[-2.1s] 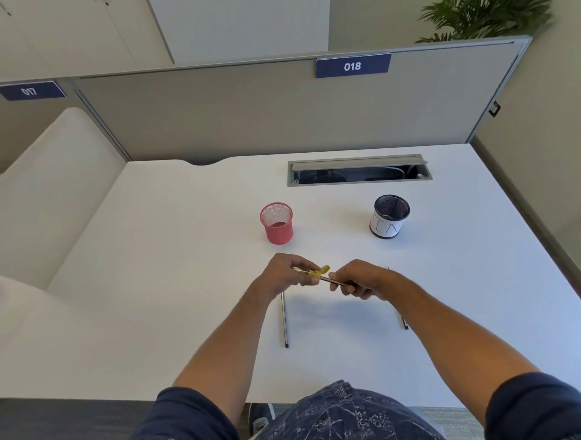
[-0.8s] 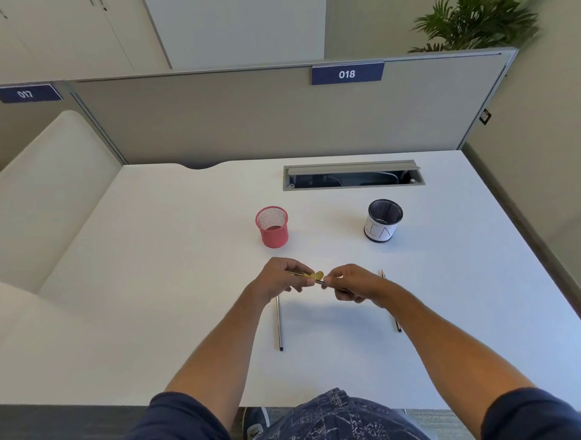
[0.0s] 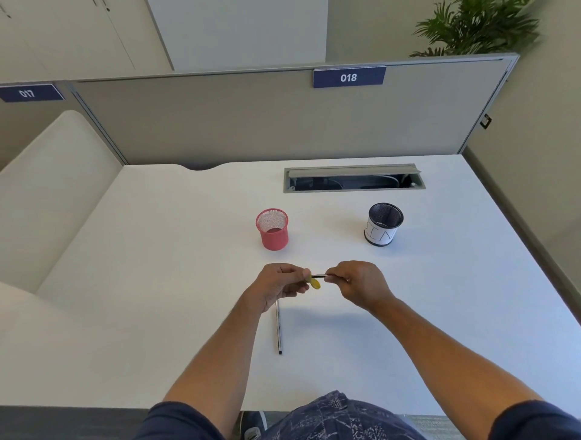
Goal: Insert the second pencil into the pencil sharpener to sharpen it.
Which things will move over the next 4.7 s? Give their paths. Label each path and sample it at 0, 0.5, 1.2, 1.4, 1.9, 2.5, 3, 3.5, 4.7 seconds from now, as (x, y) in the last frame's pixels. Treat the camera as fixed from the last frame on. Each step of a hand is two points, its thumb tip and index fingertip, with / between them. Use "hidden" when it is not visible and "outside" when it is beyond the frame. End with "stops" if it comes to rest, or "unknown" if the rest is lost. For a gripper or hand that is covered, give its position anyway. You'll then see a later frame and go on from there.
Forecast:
dark striped pencil: (332, 277) (336, 294) (329, 279) (331, 276) (335, 287) (333, 287) (331, 280) (336, 288) (331, 276)
left hand: (309, 273)/(309, 280) (313, 297)/(314, 284) (307, 269)/(308, 283) (311, 273)/(311, 282) (312, 291)/(311, 285) (310, 281)/(308, 288) (306, 277)/(308, 287) (309, 288)/(308, 286) (306, 269)/(308, 282)
right hand: (328, 272)/(328, 276) (327, 288)/(331, 303) (331, 277)/(327, 275) (331, 273)/(328, 275) (329, 287)/(330, 293) (328, 291)/(328, 289) (332, 276)/(334, 278) (330, 287)/(332, 294) (331, 272)/(332, 272)

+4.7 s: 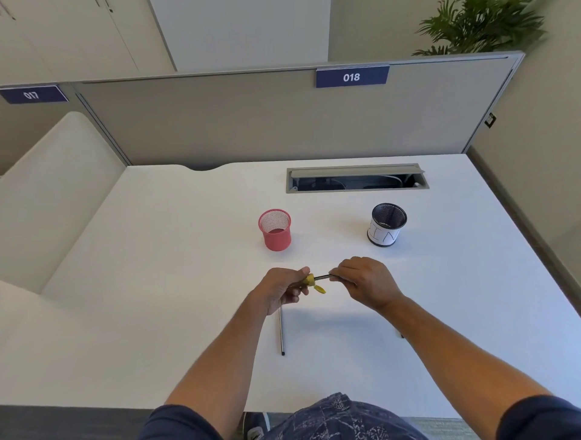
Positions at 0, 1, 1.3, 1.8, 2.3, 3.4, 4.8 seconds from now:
yellow pencil sharpener: (310, 281) (322, 286) (317, 287) (319, 286) (319, 283) (316, 285) (316, 279)
dark striped pencil: (334, 277) (344, 296) (339, 285) (340, 281) (342, 295) (337, 288) (338, 284)
left hand: (308, 270)/(311, 283) (320, 296)/(321, 285) (314, 277)/(314, 285) (315, 280)/(315, 283) (319, 295)/(320, 282) (313, 285)/(312, 281) (314, 289)/(313, 279)
right hand: (334, 274)/(335, 274) (339, 292)/(342, 308) (335, 287)/(333, 284) (334, 279)/(336, 281) (335, 289)/(337, 305) (329, 286)/(332, 293) (332, 282)/(335, 291)

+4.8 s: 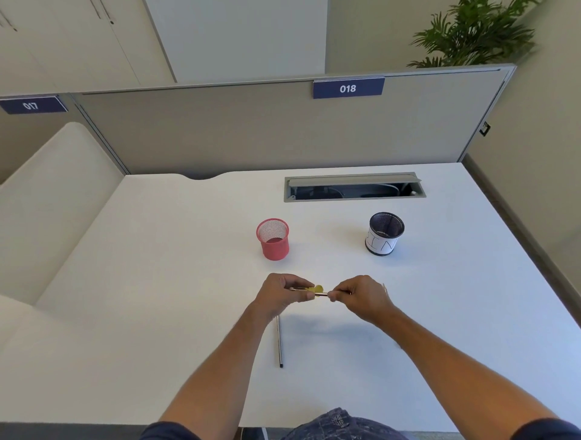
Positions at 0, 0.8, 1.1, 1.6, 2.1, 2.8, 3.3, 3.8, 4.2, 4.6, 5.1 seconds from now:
yellow pencil sharpener: (314, 289) (315, 289) (307, 289) (311, 278) (311, 281) (317, 286) (315, 283) (315, 286) (315, 285) (314, 281) (319, 287)
dark striped pencil: (336, 294) (337, 295) (331, 287) (334, 283) (334, 289) (336, 283) (337, 293) (334, 283) (334, 282) (336, 293) (338, 285)
left hand: (312, 299)/(311, 289) (314, 295)/(313, 289) (305, 274)/(305, 290) (311, 288)/(308, 279) (312, 290)/(309, 282) (312, 282)/(311, 282) (314, 296)/(313, 282) (311, 278)/(310, 285) (311, 276)/(312, 284) (312, 295)/(311, 282) (314, 286)/(312, 286)
right hand: (331, 292)/(334, 301) (330, 298)/(332, 296) (333, 287)/(332, 286) (329, 283)/(332, 288) (330, 295)/(332, 293) (332, 280)/(335, 283) (332, 290)/(334, 304) (331, 285)/(328, 280) (330, 279)/(331, 281) (327, 287)/(330, 300) (331, 290)/(330, 286)

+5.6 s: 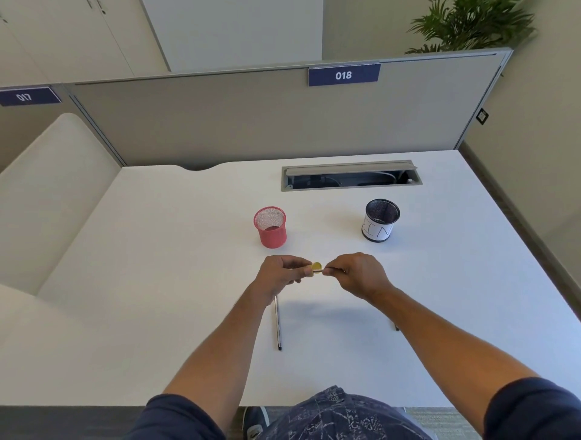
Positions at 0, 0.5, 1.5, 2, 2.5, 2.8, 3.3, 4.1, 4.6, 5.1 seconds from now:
dark striped pencil: (334, 270) (337, 284) (335, 274) (336, 280) (333, 265) (334, 262) (333, 259) (334, 258) (336, 266) (337, 276)
left hand: (311, 271)/(311, 266) (315, 282)/(314, 269) (311, 278)/(310, 269) (313, 282)/(313, 272) (310, 273)/(309, 269) (310, 274)/(309, 269) (307, 277)/(308, 268) (306, 266)/(309, 271) (310, 279)/(309, 271) (314, 282)/(313, 272)
right hand: (327, 268)/(328, 271) (326, 277)/(329, 289) (321, 277)/(326, 282) (325, 287)/(327, 286) (326, 276)/(322, 270) (327, 276)/(325, 271) (330, 273)/(330, 273) (328, 270)/(328, 268) (327, 271)/(331, 279) (325, 284)/(331, 285)

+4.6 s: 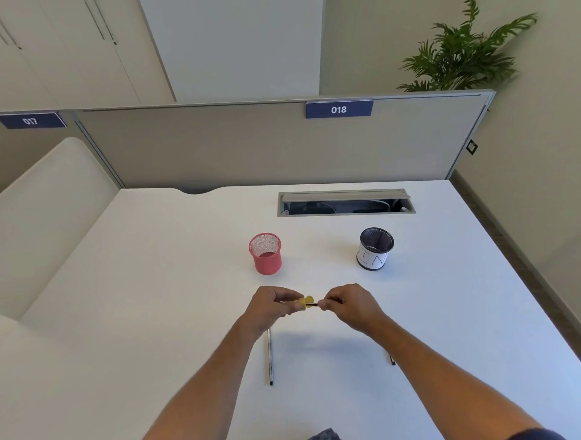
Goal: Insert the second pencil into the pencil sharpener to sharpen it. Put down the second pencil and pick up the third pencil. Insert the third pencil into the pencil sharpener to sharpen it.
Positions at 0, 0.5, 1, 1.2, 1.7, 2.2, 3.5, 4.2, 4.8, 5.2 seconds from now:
yellow pencil sharpener: (306, 301) (307, 304) (295, 300) (293, 299) (288, 296) (288, 287) (291, 286) (294, 290) (299, 295) (302, 301)
dark striped pencil: (328, 305) (329, 318) (374, 324) (373, 334) (370, 339) (367, 344) stops
dark striped pencil: (270, 354) (270, 354) (270, 354) (270, 354) (270, 354) (270, 354) (318, 292) (324, 291) (322, 293) (323, 301)
left hand: (304, 309)/(303, 301) (307, 312)/(307, 302) (296, 308)/(293, 300) (293, 306)/(290, 299) (288, 302)/(285, 295) (287, 292)/(284, 286) (289, 288)/(288, 285) (289, 288)/(293, 289) (293, 289)/(297, 291) (298, 304)/(298, 298)
right hand: (321, 301)/(325, 310) (319, 315)/(325, 317) (363, 312)/(366, 318) (369, 324)/(369, 324) (356, 319)/(360, 314) (277, 366)/(264, 350) (317, 295)/(310, 289) (323, 296)/(316, 288) (317, 295)/(311, 289) (316, 301)/(316, 305)

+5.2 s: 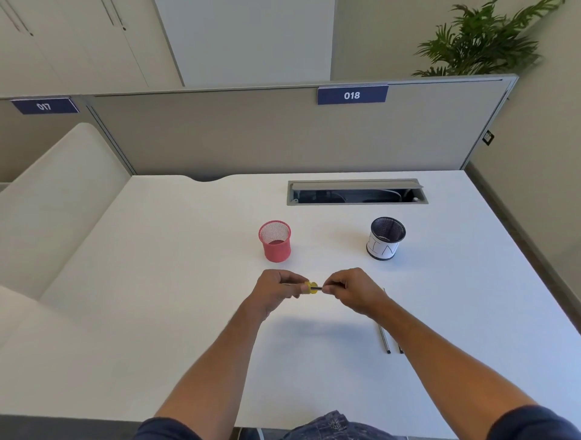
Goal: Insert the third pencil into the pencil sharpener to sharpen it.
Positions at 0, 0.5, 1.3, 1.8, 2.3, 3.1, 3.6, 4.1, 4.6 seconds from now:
dark striped pencil: (333, 288) (336, 301) (332, 283) (335, 303) (331, 283) (334, 294) (327, 284) (333, 293) (331, 282)
left hand: (308, 290)/(308, 285) (312, 300)/(312, 289) (304, 286)/(305, 284) (310, 302)/(310, 292) (305, 276)/(309, 290) (310, 293)/(309, 284) (299, 277)/(301, 288) (309, 296)/(308, 284) (304, 274)/(306, 286)
right hand: (326, 288)/(326, 292) (329, 300)/(329, 311) (323, 279)/(329, 283) (325, 302)/(330, 312) (324, 283)/(328, 282) (323, 294)/(326, 301) (328, 284)/(328, 282) (326, 288)/(330, 300) (328, 285)/(329, 280)

